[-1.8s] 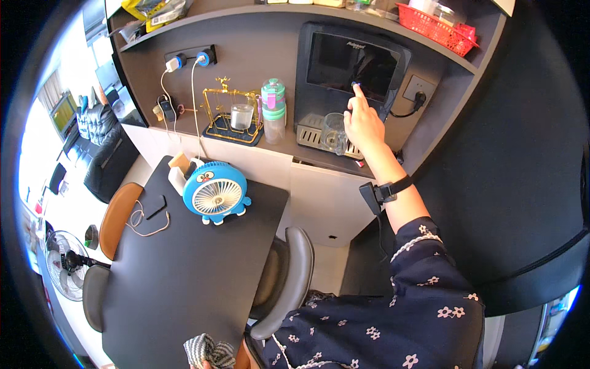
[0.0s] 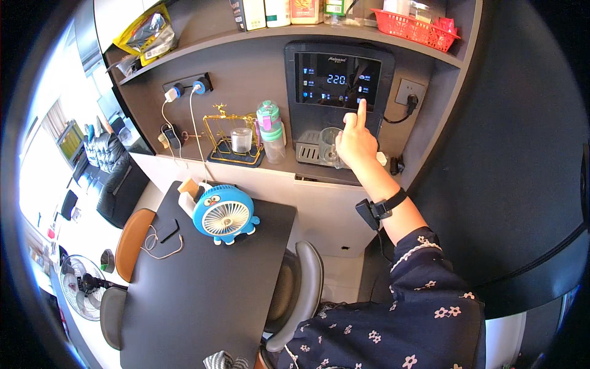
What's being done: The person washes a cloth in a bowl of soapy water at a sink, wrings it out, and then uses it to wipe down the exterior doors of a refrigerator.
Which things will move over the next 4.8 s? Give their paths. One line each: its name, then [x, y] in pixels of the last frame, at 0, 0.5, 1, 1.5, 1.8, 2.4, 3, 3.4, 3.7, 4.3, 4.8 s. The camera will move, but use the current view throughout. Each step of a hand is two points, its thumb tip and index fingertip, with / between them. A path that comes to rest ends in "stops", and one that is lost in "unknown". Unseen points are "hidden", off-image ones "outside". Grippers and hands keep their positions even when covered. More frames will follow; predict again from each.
grey and white striped cloth: hidden hidden hidden outside outside outside outside [475, 367] hidden hidden hidden
right hand: [344, 133]/[351, 118] [352, 147]/[357, 135] [349, 277]/[356, 273] [378, 319]/[375, 320] [446, 307]/[442, 308] [461, 302]/[458, 301] outside/[401, 354] [483, 360]/[488, 344] unknown

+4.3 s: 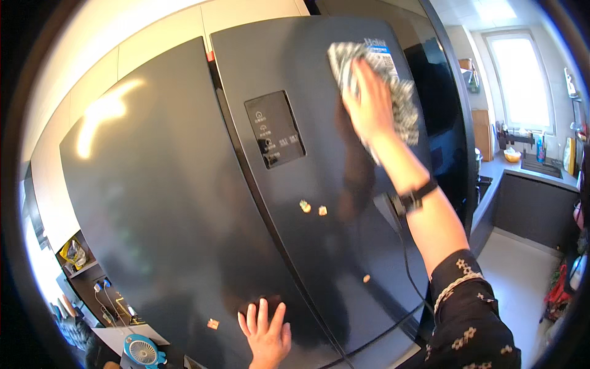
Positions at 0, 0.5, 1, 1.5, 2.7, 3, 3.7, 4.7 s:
grey and white striped cloth: [378, 92] [193, 103] [130, 107] [91, 160] [238, 359] [231, 260] [248, 279] [287, 94]
left hand: [286, 327]/[282, 307] [279, 320]/[272, 303] [210, 350]/[191, 333] [184, 361]/[165, 345] outside/[163, 362] outside/[163, 367] [196, 365]/[183, 354] [309, 318]/[297, 300]
right hand: [348, 88]/[356, 61] [168, 142]/[155, 122] [92, 129]/[92, 104] [72, 171]/[70, 156] [236, 363]/[218, 361] [236, 266]/[213, 247] [248, 283]/[223, 267] [275, 99]/[266, 77]

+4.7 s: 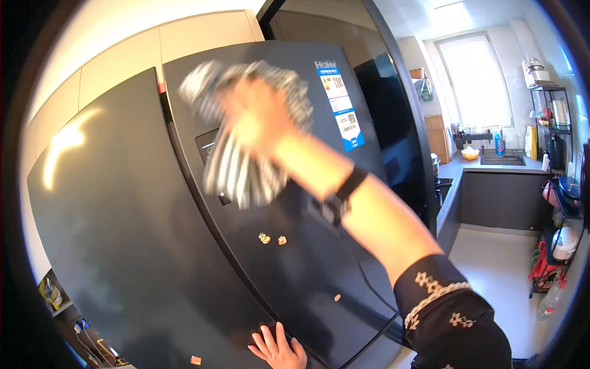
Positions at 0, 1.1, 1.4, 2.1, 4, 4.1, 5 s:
grey and white striped cloth: [247, 125] [284, 321] [372, 236] [280, 307] [339, 366] [342, 364] outside
left hand: [294, 340]/[279, 324] outside/[242, 362] outside outside outside outside outside
right hand: [235, 130]/[226, 108] [280, 342]/[266, 337] [359, 248]/[366, 233] [278, 329]/[268, 324] outside outside outside

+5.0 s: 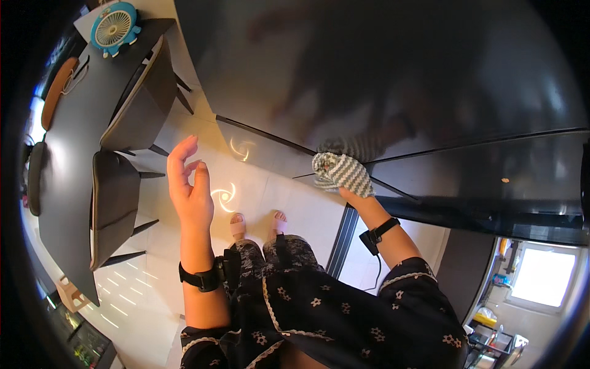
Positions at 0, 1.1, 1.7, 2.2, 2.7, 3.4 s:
grey and white striped cloth: [342, 173] [347, 174] [320, 203] [233, 119] [280, 134] [373, 180]
left hand: [199, 165]/[193, 140] [210, 168]/[203, 146] [282, 191]/[280, 181] [227, 115]/[224, 112] [273, 130]/[270, 128] [364, 172]/[363, 166]
right hand: [324, 166]/[332, 166] [332, 167]/[338, 158] [324, 196]/[316, 184] [470, 189]/[464, 171] [464, 196]/[461, 180] [492, 223]/[496, 213]

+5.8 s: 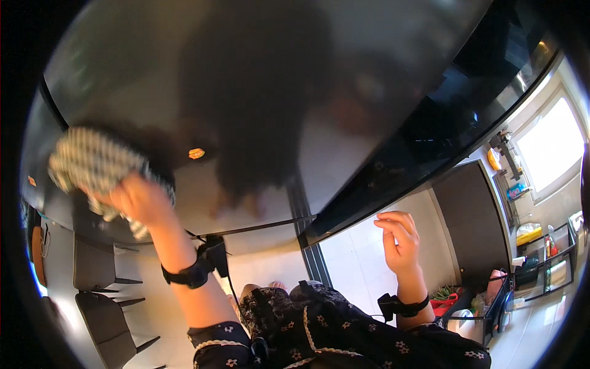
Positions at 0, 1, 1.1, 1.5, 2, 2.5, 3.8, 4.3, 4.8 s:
grey and white striped cloth: [103, 173] [213, 253] [260, 240] [286, 233] [222, 244] [220, 269] [169, 263] [170, 266] [174, 264]
left hand: [134, 159]/[107, 149] [229, 250]/[220, 242] [257, 248]/[256, 239] [205, 327]/[208, 319] unknown
right hand: [386, 226]/[378, 222] [280, 249]/[273, 240] [270, 256]/[268, 246] [277, 224]/[271, 228] [225, 231]/[218, 232] [235, 272]/[230, 259] [154, 212]/[129, 206] [151, 214]/[126, 210] [151, 216]/[125, 209]

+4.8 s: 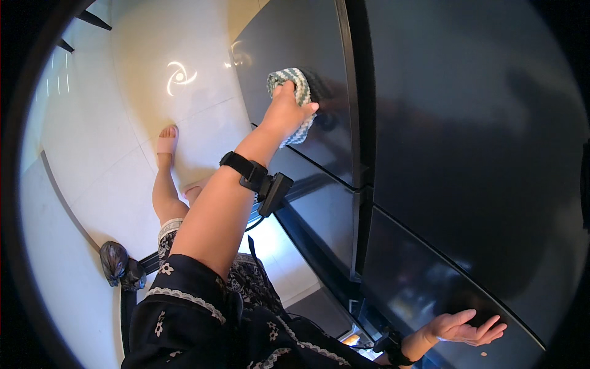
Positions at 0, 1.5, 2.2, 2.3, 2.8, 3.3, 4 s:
grey and white striped cloth: [291, 97] [350, 177] [308, 124] [310, 102] [481, 247] [317, 190] [350, 202]
left hand: [318, 104]/[295, 87] [350, 205]/[361, 197] [327, 153]/[319, 135] [329, 126]/[316, 111] [458, 283]/[477, 266] [318, 182]/[312, 176] [360, 193]/[356, 184]

